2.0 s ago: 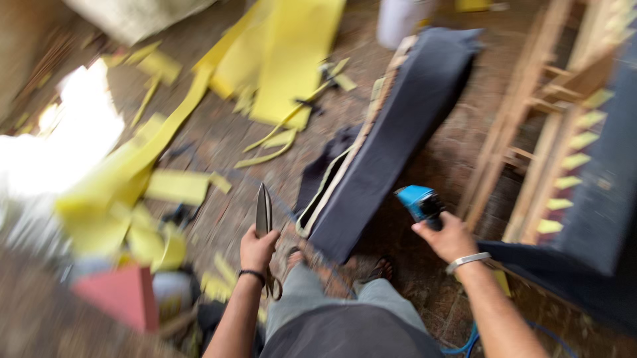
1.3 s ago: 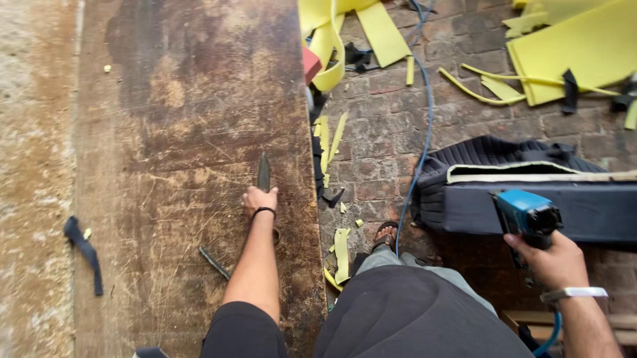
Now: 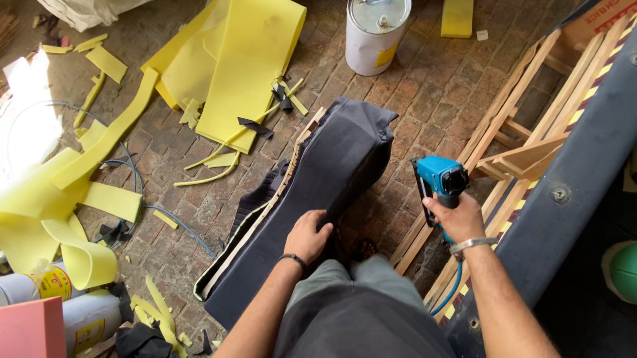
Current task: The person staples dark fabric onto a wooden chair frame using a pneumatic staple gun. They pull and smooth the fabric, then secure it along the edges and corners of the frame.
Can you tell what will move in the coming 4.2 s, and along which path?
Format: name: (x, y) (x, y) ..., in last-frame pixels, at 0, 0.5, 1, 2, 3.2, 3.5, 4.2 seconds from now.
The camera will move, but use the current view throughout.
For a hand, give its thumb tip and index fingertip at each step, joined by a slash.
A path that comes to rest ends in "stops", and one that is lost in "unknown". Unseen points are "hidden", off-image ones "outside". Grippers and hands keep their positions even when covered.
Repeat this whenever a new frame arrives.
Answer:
blue pneumatic staple gun: (439, 185) (461, 131) (488, 74) (420, 105) (229, 38) (271, 40) (309, 63)
wooden armrest frame covered in dark fabric: (304, 199) (318, 182) (336, 165) (236, 157) stops
light blue air hose of the staple gun: (451, 290) (487, 206) (528, 128) (348, 233) hidden hidden (319, 12)
left hand: (330, 224)/(324, 212) (372, 162)/(354, 147) (405, 142)/(379, 125) (417, 200)/(402, 204) (367, 186)/(356, 186) (350, 156)/(343, 156) (294, 119)/(302, 138)
right hand: (426, 201)/(436, 202) (455, 150)/(467, 147) (488, 92)/(491, 86) (440, 118)/(426, 114) (190, 35)/(185, 19) (259, 24)/(260, 25) (329, 73)/(323, 71)

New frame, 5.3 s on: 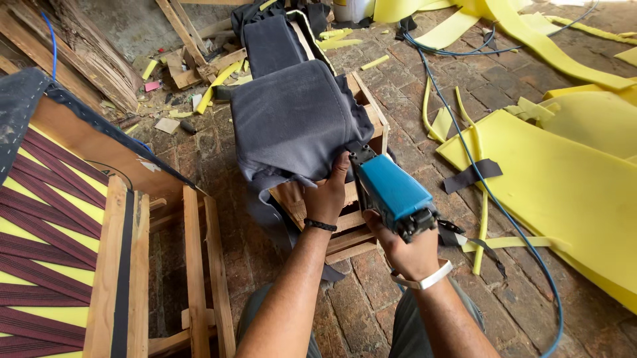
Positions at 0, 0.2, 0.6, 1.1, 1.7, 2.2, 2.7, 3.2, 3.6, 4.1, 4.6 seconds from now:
blue pneumatic staple gun: (393, 194) (391, 200) (414, 192) (402, 188) (435, 193) (267, 164) outside outside (2, 106) (19, 101) outside
wooden armrest frame covered in dark fabric: (299, 124) (301, 129) (301, 130) (299, 127) (258, 163) stops
light blue air hose of the staple gun: (518, 229) (519, 234) (522, 233) (514, 234) outside outside (65, 56) (13, 3) (53, 56) hidden hidden
left hand: (348, 158)/(319, 150) (350, 162)/(331, 157) (352, 161)/(340, 158) (354, 159)/(341, 154) (399, 269)/(360, 235) (242, 189)/(186, 150) (90, 10)/(53, 15) outside (36, 198)/(81, 187) (85, 327)/(97, 333) (69, 351)/outside
right hand: (370, 217)/(378, 199) (366, 219)/(375, 202) (384, 213)/(392, 201) (376, 210)/(387, 195) (403, 228)/(411, 215) (261, 237)/(274, 190) outside outside outside/(3, 124) (15, 94)/(24, 114) outside/(0, 113)

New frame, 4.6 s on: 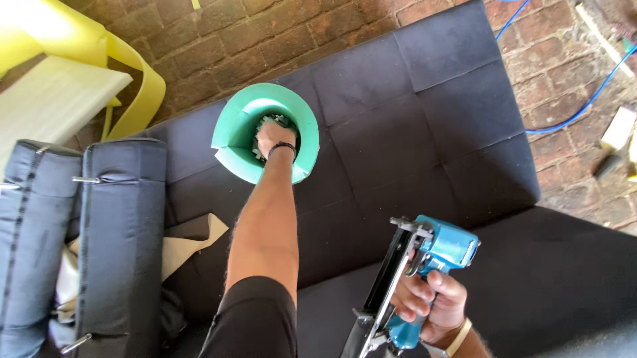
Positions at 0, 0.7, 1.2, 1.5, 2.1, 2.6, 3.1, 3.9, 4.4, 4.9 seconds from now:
blue pneumatic staple gun: (428, 261) (461, 285) outside outside outside outside outside outside outside outside
wooden armrest frame covered in dark fabric: (322, 351) (322, 351) (322, 351) (322, 351) (322, 351) outside outside outside outside outside
left hand: (284, 126)/(276, 128) (412, 261)/(422, 250) outside outside outside outside outside outside outside outside
right hand: (431, 272)/(408, 260) (467, 305)/(442, 279) outside outside outside outside outside outside outside outside

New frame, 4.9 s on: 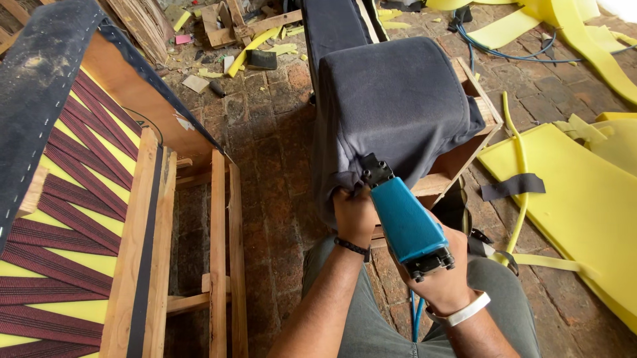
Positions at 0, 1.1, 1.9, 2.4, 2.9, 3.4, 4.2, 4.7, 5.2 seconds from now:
blue pneumatic staple gun: (406, 219) (421, 205) (426, 201) (439, 192) (415, 195) (451, 193) (454, 191) (455, 194) (434, 200)
wooden armrest frame covered in dark fabric: (393, 114) (371, 105) (374, 104) (368, 104) (374, 101) (372, 103) (380, 112) (383, 107) (360, 114)
light blue air hose of the staple gun: (417, 318) (406, 301) (410, 306) (413, 301) (411, 307) (415, 301) (412, 306) (414, 305) (397, 296)
left hand: (371, 180)/(374, 190) (369, 161)/(379, 159) (369, 159)/(378, 157) (388, 145)/(384, 173) (381, 143)/(388, 150) (392, 147)/(382, 167) (356, 143)/(351, 141) (379, 197)/(386, 170) (393, 80)/(374, 42)
right hand: (392, 241)/(396, 219) (391, 225)/(397, 215) (395, 221)/(404, 213) (409, 212)/(417, 204) (389, 214)/(395, 206) (418, 213)/(429, 197) (420, 209)/(428, 197) (422, 213)/(428, 192) (407, 217)/(410, 219)

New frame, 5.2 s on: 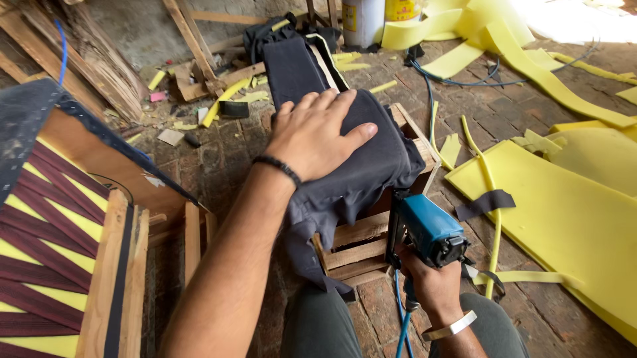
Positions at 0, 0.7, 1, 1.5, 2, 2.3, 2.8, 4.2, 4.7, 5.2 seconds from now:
large metal scissors: hidden hidden hidden hidden outside outside outside outside outside (124, 22)
blue pneumatic staple gun: (426, 229) (416, 272) (434, 236) (514, 143) (571, 66) (549, 5) outside outside hidden hidden
wooden armrest frame covered in dark fabric: (343, 159) (295, 136) (277, 147) (310, 182) (327, 200) (307, 199) (314, 167) hidden hidden hidden
light blue air hose of the staple gun: (404, 333) (403, 117) (383, 89) outside outside outside outside hidden hidden hidden
left hand: (370, 127)/(347, 89) (333, 205)/(317, 167) (299, 232)/(288, 195) (344, 291)/(330, 242) (335, 262)/(336, 268) (353, 252)/(352, 259) (356, 155)/(357, 162) (256, 55)/(249, 51) (214, 79)/(209, 84) (182, 103)/(162, 109)
right hand: (402, 248)/(405, 250) (407, 317)/(416, 319) (466, 295)/(445, 225) (555, 193)/(497, 142) (590, 107)/(551, 64) (565, 35)/(531, 5) outside (296, 16)/(292, 17) (246, 38)/(245, 41) (234, 51)/(236, 55)

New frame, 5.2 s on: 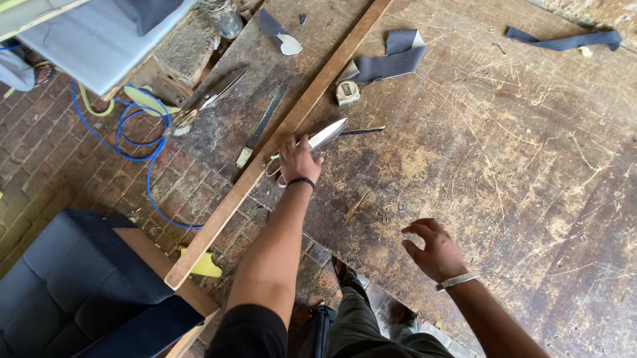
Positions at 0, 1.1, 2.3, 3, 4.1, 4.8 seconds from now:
left hand: (321, 158)/(303, 136) outside outside outside outside outside
right hand: (403, 243)/(405, 234) outside outside outside outside outside

